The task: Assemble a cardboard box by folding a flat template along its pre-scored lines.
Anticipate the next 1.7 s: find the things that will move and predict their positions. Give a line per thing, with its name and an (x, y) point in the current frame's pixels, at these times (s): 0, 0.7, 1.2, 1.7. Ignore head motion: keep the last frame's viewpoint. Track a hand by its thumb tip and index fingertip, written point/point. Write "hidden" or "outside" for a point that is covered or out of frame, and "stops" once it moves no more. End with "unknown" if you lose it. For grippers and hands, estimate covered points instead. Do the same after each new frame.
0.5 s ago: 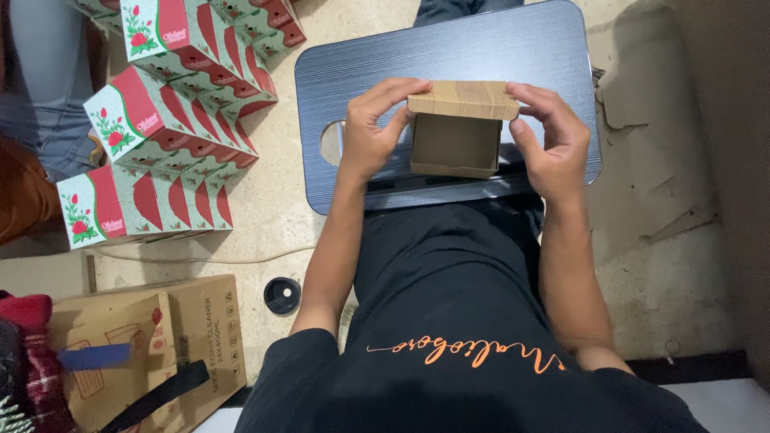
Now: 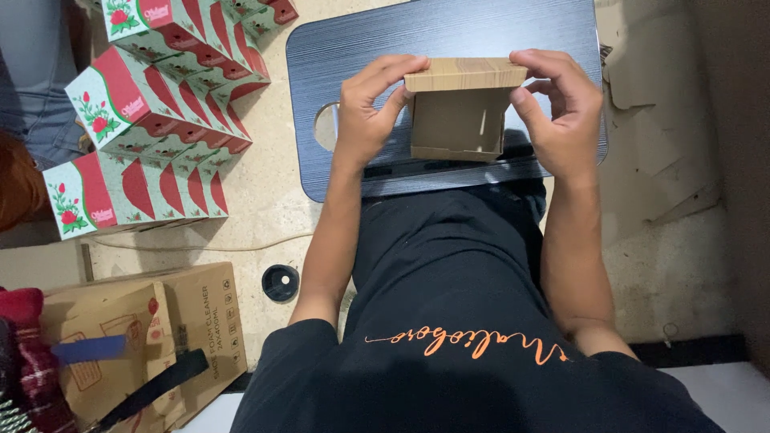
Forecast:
left hand: (412, 80)/(425, 63) (414, 87)/(428, 70) (415, 88)/(431, 72) (421, 97)/(434, 80)
right hand: (517, 85)/(515, 59) (517, 90)/(518, 67) (518, 96)/(519, 72) (518, 98)/(521, 76)

